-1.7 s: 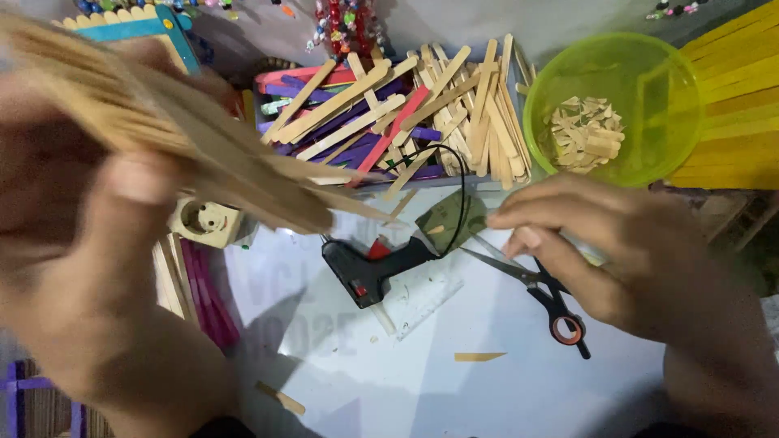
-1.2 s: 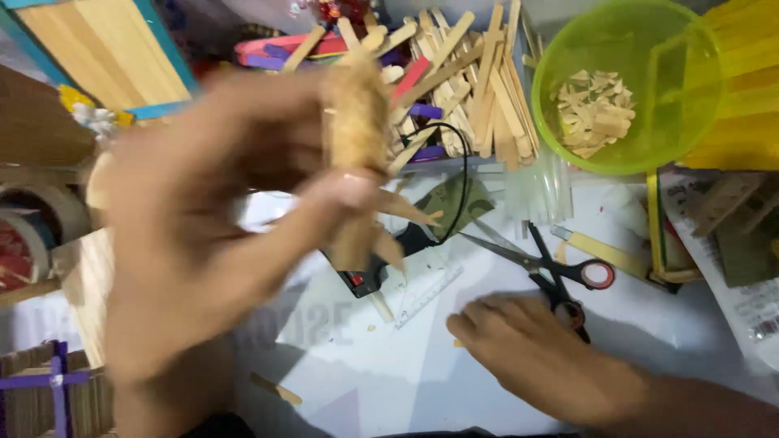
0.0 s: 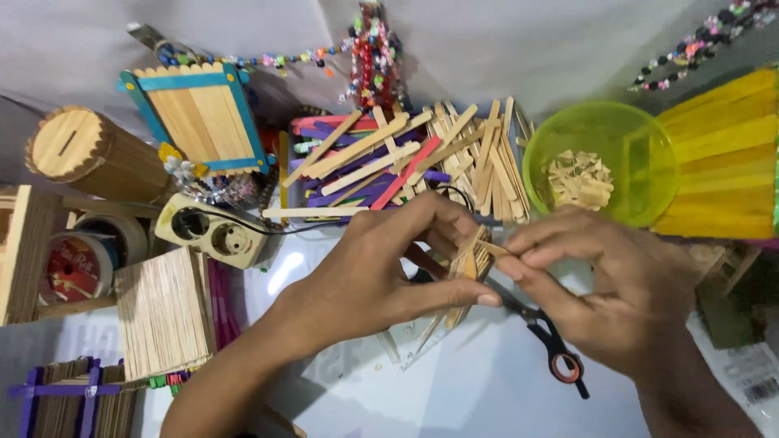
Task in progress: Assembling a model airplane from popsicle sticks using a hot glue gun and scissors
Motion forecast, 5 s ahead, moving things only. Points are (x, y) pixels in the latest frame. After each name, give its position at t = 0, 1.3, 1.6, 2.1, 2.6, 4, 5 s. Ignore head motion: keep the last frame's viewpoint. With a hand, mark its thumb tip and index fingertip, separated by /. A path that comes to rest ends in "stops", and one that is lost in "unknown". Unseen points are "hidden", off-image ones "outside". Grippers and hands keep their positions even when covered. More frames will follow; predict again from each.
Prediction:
popsicle stick model airplane: (463, 277) (473, 289) (475, 290) (466, 302) (474, 271) (473, 271) (466, 293)
small pointed stick piece: (493, 248) (522, 241) (518, 250) (506, 247) (494, 245) (490, 239) (517, 249)
left hand: (488, 306)/(470, 239) (498, 304)/(511, 234) (497, 302)/(516, 241) (487, 281)/(515, 244) (486, 287)/(493, 238) (486, 274)/(495, 229) (483, 282)/(513, 250)
right hand: (497, 261)/(525, 257) (503, 273)/(521, 211) (512, 264)/(523, 218) (506, 269)/(529, 218) (501, 271)/(509, 253) (499, 265)/(510, 239) (514, 264)/(518, 225)

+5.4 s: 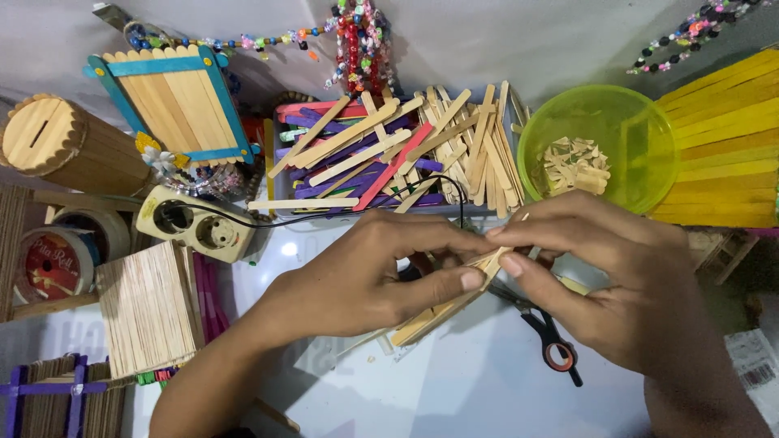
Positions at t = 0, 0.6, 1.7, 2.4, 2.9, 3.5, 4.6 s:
popsicle stick model airplane: (448, 304) (442, 322) (453, 312) (460, 268) (469, 266) (452, 313) (445, 321)
small pointed stick piece: (502, 252) (501, 265) (497, 280) (507, 270) (509, 268) (486, 242) (492, 252)
left hand: (479, 282)/(501, 257) (473, 303)/(494, 282) (468, 313)/(495, 283) (480, 279)/(472, 251) (481, 268)/(467, 249) (472, 268)/(505, 248) (479, 277)/(506, 254)
right hand: (502, 262)/(494, 238) (509, 282)/(488, 257) (504, 298)/(484, 275) (499, 283)/(501, 253) (497, 273)/(504, 255) (491, 291)/(495, 254) (491, 295)/(471, 252)

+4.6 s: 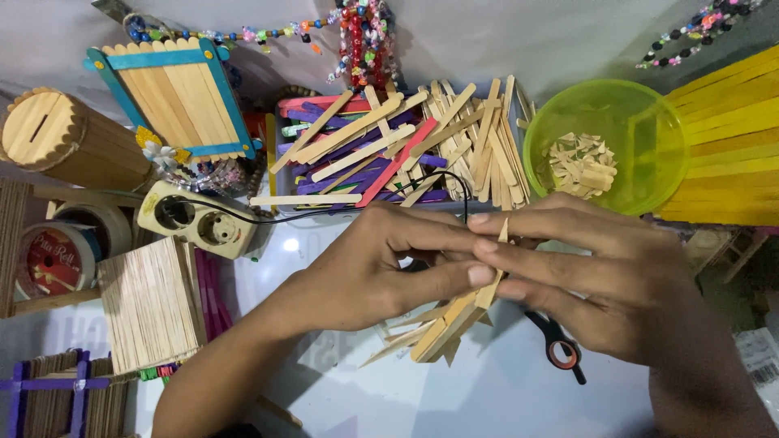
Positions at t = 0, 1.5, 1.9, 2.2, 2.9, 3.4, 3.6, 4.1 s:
popsicle stick model airplane: (450, 319) (499, 272) (482, 284) (471, 294) (454, 264) (471, 278) (475, 282) (478, 301)
small pointed stick piece: (499, 249) (507, 267) (503, 244) (504, 246) (491, 248) (488, 257) stops
left hand: (485, 275)/(513, 251) (484, 285)/(520, 250) (480, 272)/(517, 226) (482, 270)/(518, 227) (490, 276)/(490, 230) (494, 289)/(469, 249) (497, 303)/(467, 249) (497, 306)/(471, 256)
right hand: (496, 293)/(477, 249) (495, 283)/(499, 255) (534, 246)/(535, 215) (530, 247)/(526, 234) (497, 276)/(516, 247) (503, 285)/(498, 267) (500, 283)/(495, 265) (496, 281)/(496, 260)

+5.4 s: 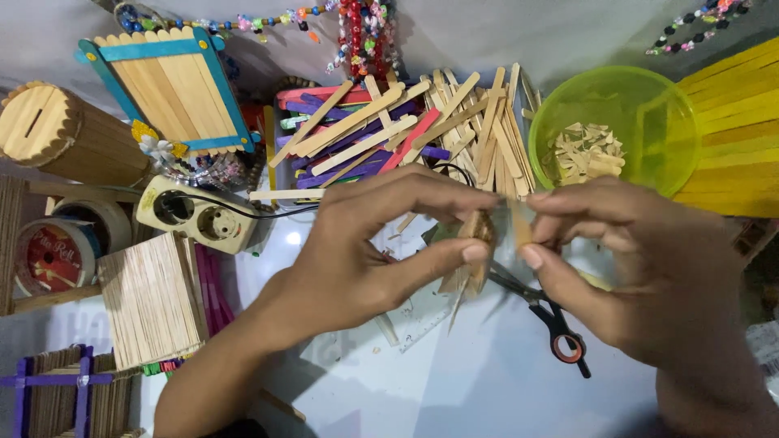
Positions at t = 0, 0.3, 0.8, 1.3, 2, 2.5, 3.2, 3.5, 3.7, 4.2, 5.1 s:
popsicle stick model airplane: (472, 253) (414, 230) (323, 246) (247, 237) (308, 224) (288, 214) (305, 256) (308, 258) (300, 247) (451, 291) (437, 314)
small pointed stick piece: (521, 226) (501, 262) (474, 313) stops
short round-ended popsicle stick: (284, 406) (284, 406) (284, 406) (284, 406) (284, 406) (284, 406) (324, 390) (341, 383) (353, 378) (542, 252) (510, 276)
left hand: (483, 252)/(490, 199) (395, 210)/(406, 153) (327, 226)/(336, 133) (280, 217)/(262, 150) (282, 227)/(265, 167) (291, 250)/(275, 194) (320, 226)/(300, 170) (343, 216)/(318, 157) (332, 205)/(301, 148) (492, 268)/(502, 222) (494, 276)/(518, 256)
right hand: (525, 249)/(541, 208) (541, 277)/(509, 263) (570, 219)/(562, 183) (444, 206)/(428, 194) (434, 228)/(438, 240) (334, 363)/(344, 359) (355, 400)/(341, 398) (373, 387)/(360, 391) (384, 380)/(349, 368) (561, 240)/(573, 203) (517, 287)/(520, 255)

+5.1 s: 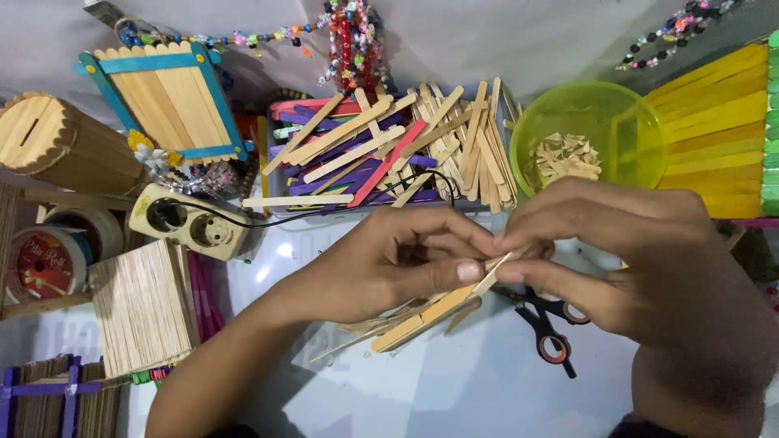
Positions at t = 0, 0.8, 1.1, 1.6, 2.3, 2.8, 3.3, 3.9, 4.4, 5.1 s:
popsicle stick model airplane: (424, 309) (426, 307) (422, 309) (434, 293) (442, 278) (434, 304) (434, 301) (434, 305) (431, 280) (405, 244)
short round-ended popsicle stick: (493, 273) (486, 261) (483, 265) (486, 267) (484, 265) (469, 252) (477, 254) (476, 250) (475, 275) (497, 315)
left hand: (476, 271)/(499, 253) (476, 277)/(489, 251) (473, 293)/(493, 255) (475, 300)/(484, 264) (471, 293)/(482, 263) (463, 281)/(471, 245) (460, 264)/(479, 241) (470, 290)/(476, 245) (468, 295)/(476, 265) (455, 314)/(461, 297)
right hand: (499, 282)/(500, 252) (488, 279)/(497, 246) (484, 284)/(497, 255) (498, 265)/(489, 244) (488, 273)/(488, 240) (472, 266)/(465, 226) (482, 262)/(474, 227) (481, 274)/(477, 240) (472, 295)/(487, 259) (496, 306)/(494, 296)

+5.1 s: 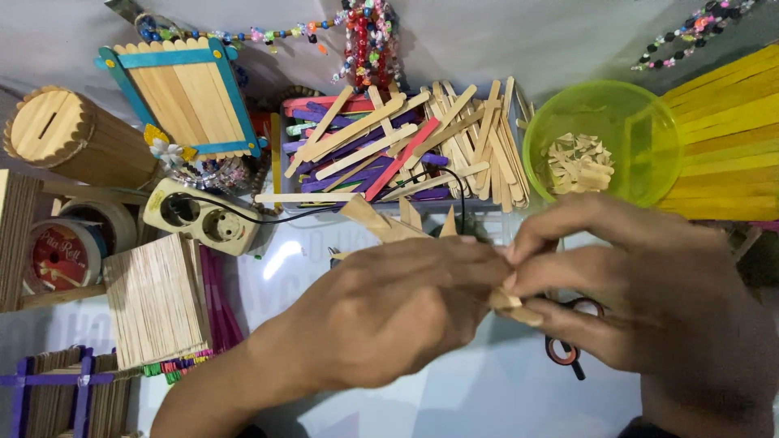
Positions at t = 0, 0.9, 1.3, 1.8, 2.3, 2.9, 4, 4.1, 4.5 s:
popsicle stick model airplane: (420, 241) (472, 181) (457, 217) (444, 209) (441, 194) (436, 198) (463, 252) (457, 247) (457, 260)
short round-ended popsicle stick: (517, 311) (442, 319) (377, 222) (355, 153) (341, 125) (337, 130) (455, 199) (454, 199) (462, 210)
left hand: (470, 312)/(476, 295) (445, 299)/(412, 312) (390, 232)/(323, 198) (373, 182)/(315, 119) (347, 141)/(304, 82) (342, 146)/(295, 85) (464, 226)/(440, 153) (461, 221)/(440, 149) (461, 229)/(453, 193)
right hand: (509, 305)/(507, 295) (518, 263)/(533, 223) (610, 250)/(613, 184) (581, 236)/(586, 190) (555, 261)/(572, 171) (549, 274)/(558, 175) (458, 274)/(462, 214) (455, 276)/(458, 203) (473, 250)/(477, 206)

